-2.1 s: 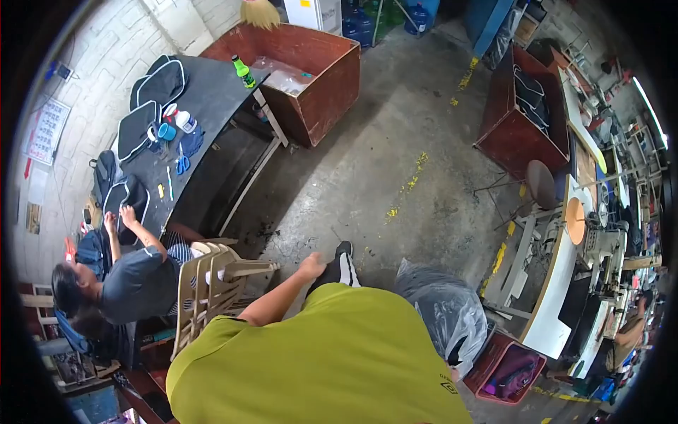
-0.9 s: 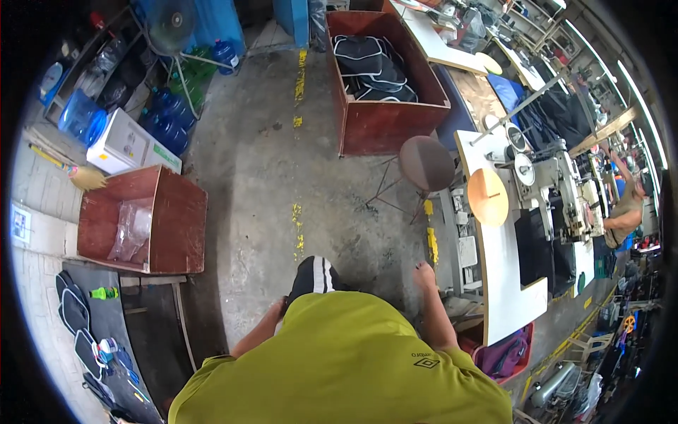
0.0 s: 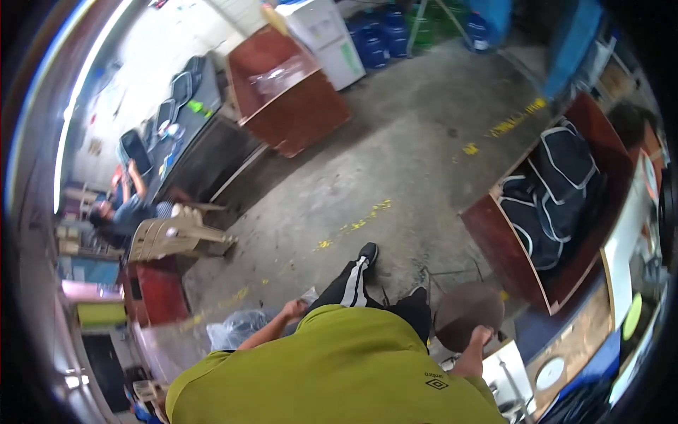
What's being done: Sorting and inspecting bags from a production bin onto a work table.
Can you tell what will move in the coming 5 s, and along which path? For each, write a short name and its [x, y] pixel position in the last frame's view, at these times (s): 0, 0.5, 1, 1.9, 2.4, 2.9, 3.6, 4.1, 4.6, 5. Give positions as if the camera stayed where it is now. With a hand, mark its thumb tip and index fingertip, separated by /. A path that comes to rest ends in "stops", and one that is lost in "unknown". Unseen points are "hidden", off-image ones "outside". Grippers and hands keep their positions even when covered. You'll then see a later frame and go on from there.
round brown stool: [468, 316] [459, 311] [426, 293] [277, 215] [227, 194] [216, 175] [232, 169] [215, 165] [207, 160] [207, 160]
left hand: [304, 305]/[305, 306] [307, 320]/[308, 321] [281, 321]/[284, 319] [245, 243]/[246, 240] [207, 203]/[217, 207] [206, 193]/[209, 194] [214, 179]/[218, 180] [197, 172]/[202, 173] [159, 131]/[147, 139] [158, 136]/[152, 143]
right hand: [478, 327]/[479, 327] [486, 321]/[485, 320] [457, 290]/[456, 291] [291, 189]/[297, 189] [237, 156]/[239, 155] [221, 144]/[225, 145] [245, 146]/[251, 143] [229, 146]/[233, 145] [185, 115]/[184, 114] [186, 115]/[186, 114]

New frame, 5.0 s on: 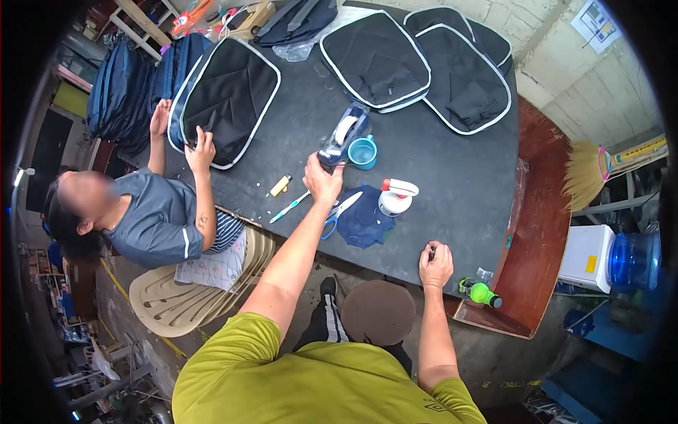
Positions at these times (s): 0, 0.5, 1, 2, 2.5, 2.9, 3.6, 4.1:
dark blue tape dispenser: [343, 135] [306, 107] [303, 96] stops
small blue cup: [362, 153] [326, 119] [321, 110] stops
white spray bottle with red nozzle: [395, 199] [395, 199] [395, 199] [296, 142] [306, 143] stops
green soda bottle: [480, 294] [480, 294] [480, 294] [480, 294] [480, 294] [459, 242] [334, 128] [336, 128]
left hand: [342, 164]/[318, 153] [310, 132]/[282, 126] [345, 185]/[323, 156] [317, 150]/[284, 133] [468, 305]/[490, 274] [461, 255]/[463, 226] [348, 135]/[320, 112] [360, 161]/[334, 138]

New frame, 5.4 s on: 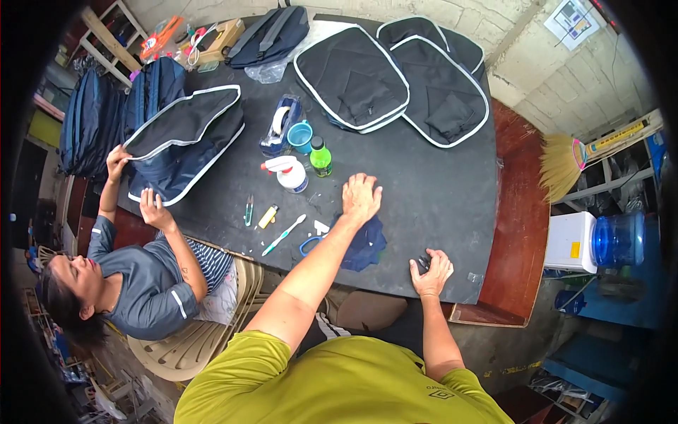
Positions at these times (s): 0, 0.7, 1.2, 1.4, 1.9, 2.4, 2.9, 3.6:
black bag with white piping: [352, 79] [352, 79] [427, 91] [402, 102] [408, 38] [420, 28] [453, 55] [467, 120]
black bag with white piping: [441, 92] [441, 92] [438, 76] [437, 68] [463, 44] [465, 28] [424, 76] [428, 140]
black bag with white piping: [440, 42] [440, 42] [440, 42] [440, 42] [440, 42] [440, 42] [440, 42] [417, 124]
left hand: [380, 189]/[374, 179] [378, 176]/[364, 154] stops
right hand: [413, 262]/[430, 250] [403, 102]/[426, 103] [473, 85]/[484, 85] [441, 105]/[456, 103] [452, 51]/[457, 62] [456, 30]/[457, 40] [458, 81]/[465, 101] [506, 162]/[502, 163]

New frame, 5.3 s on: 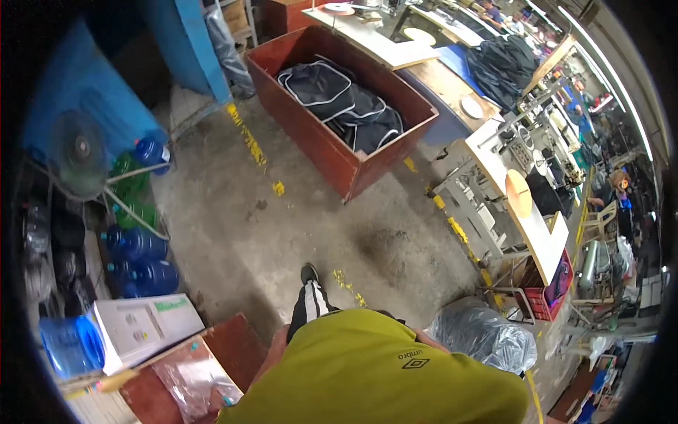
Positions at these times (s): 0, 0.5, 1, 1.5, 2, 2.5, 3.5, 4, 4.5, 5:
bunch of black bags with white piping: [316, 87] [316, 87] [317, 88] [349, 91] [365, 105] [374, 79] [351, 37] [384, 117] [390, 98] [314, 148]
left hand: [288, 328]/[290, 328] [257, 214]/[256, 218] [279, 125]/[279, 126] [297, 98]/[294, 98] [302, 103]/[294, 104] [301, 102]/[294, 103] [323, 80]/[329, 84] [300, 104]/[293, 104] [303, 102]/[295, 103] [312, 105]/[312, 103]
right hand: [406, 329]/[407, 331] [368, 189]/[371, 189] [326, 110]/[338, 122] [363, 109]/[366, 126] [374, 137]/[378, 146] [389, 103]/[387, 112] [371, 38]/[372, 39] [369, 142]/[364, 145] [376, 122]/[374, 123] [234, 170]/[242, 164]

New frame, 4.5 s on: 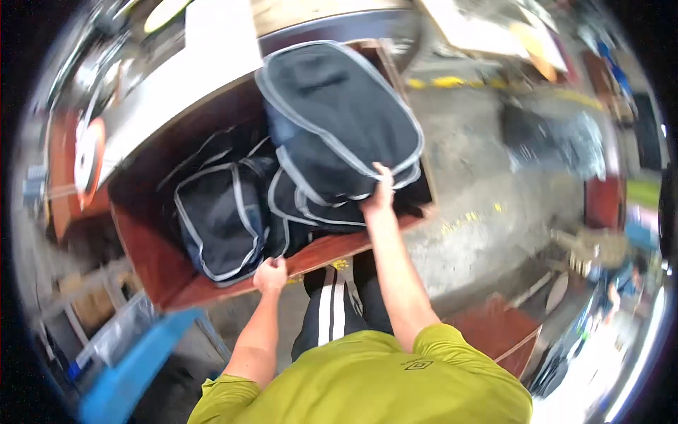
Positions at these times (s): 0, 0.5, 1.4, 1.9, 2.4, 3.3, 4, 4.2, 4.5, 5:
bunch of black bags with white piping: [341, 119] [502, 336] [527, 391] hidden hidden hidden hidden hidden hidden hidden
bunch of black and navy bags with white piping: [219, 219] [219, 219] [219, 219] [219, 219] [219, 219] [156, 220] [225, 227] [223, 222] [262, 201] [273, 167]
left hand: [281, 256]/[277, 265] [285, 239]/[275, 234] [397, 323]/[395, 314] [340, 326]/[330, 318] [235, 278]/[237, 285] [231, 281]/[242, 284] [237, 285]/[249, 283] [235, 294]/[245, 290] [228, 285]/[243, 282] [225, 289]/[247, 284]
right hand: [379, 164]/[369, 161] [478, 388]/[474, 383] [503, 409]/[504, 403] [424, 346]/[422, 342] [381, 278]/[378, 272] [162, 183]/[161, 192] [231, 224]/[246, 223] [233, 231]/[247, 228] [274, 220]/[289, 219] [285, 187]/[292, 176]

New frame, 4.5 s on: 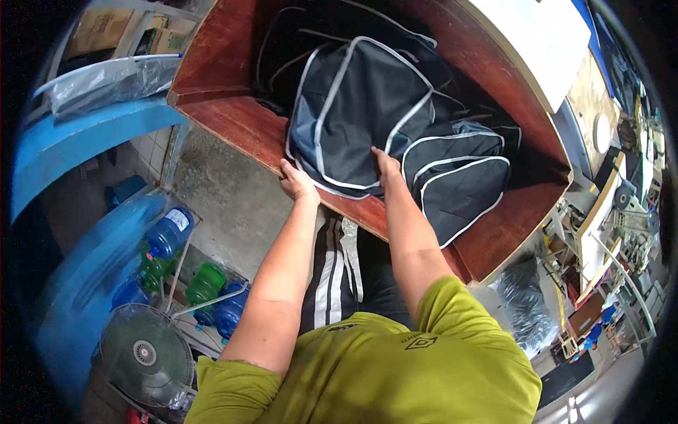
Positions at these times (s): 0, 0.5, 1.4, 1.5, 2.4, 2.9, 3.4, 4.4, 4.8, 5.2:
bunch of black and navy bags with white piping: [366, 114] [447, 139] [457, 201] [452, 239] outside [353, 375] [353, 375] hidden hidden hidden
black bag with white piping: [464, 198] [464, 198] [464, 198] [464, 198] [464, 198] [464, 198] [464, 198] [443, 157] [430, 148] [481, 162]
left hand: [280, 158]/[289, 165] [270, 155]/[287, 168] [261, 145]/[264, 157] [281, 150]/[275, 160] [367, 285]/[357, 268] [357, 314]/[352, 303] [307, 270]/[300, 254] [300, 175]/[291, 182] stops
right hand: [372, 149]/[378, 160] [479, 201]/[480, 193] [460, 276]/[460, 265] [445, 323]/[447, 310] outside [357, 373]/[359, 372] [368, 336]/[371, 330] [439, 180]/[428, 179] [412, 171]/[422, 172] [479, 185]/[468, 181]

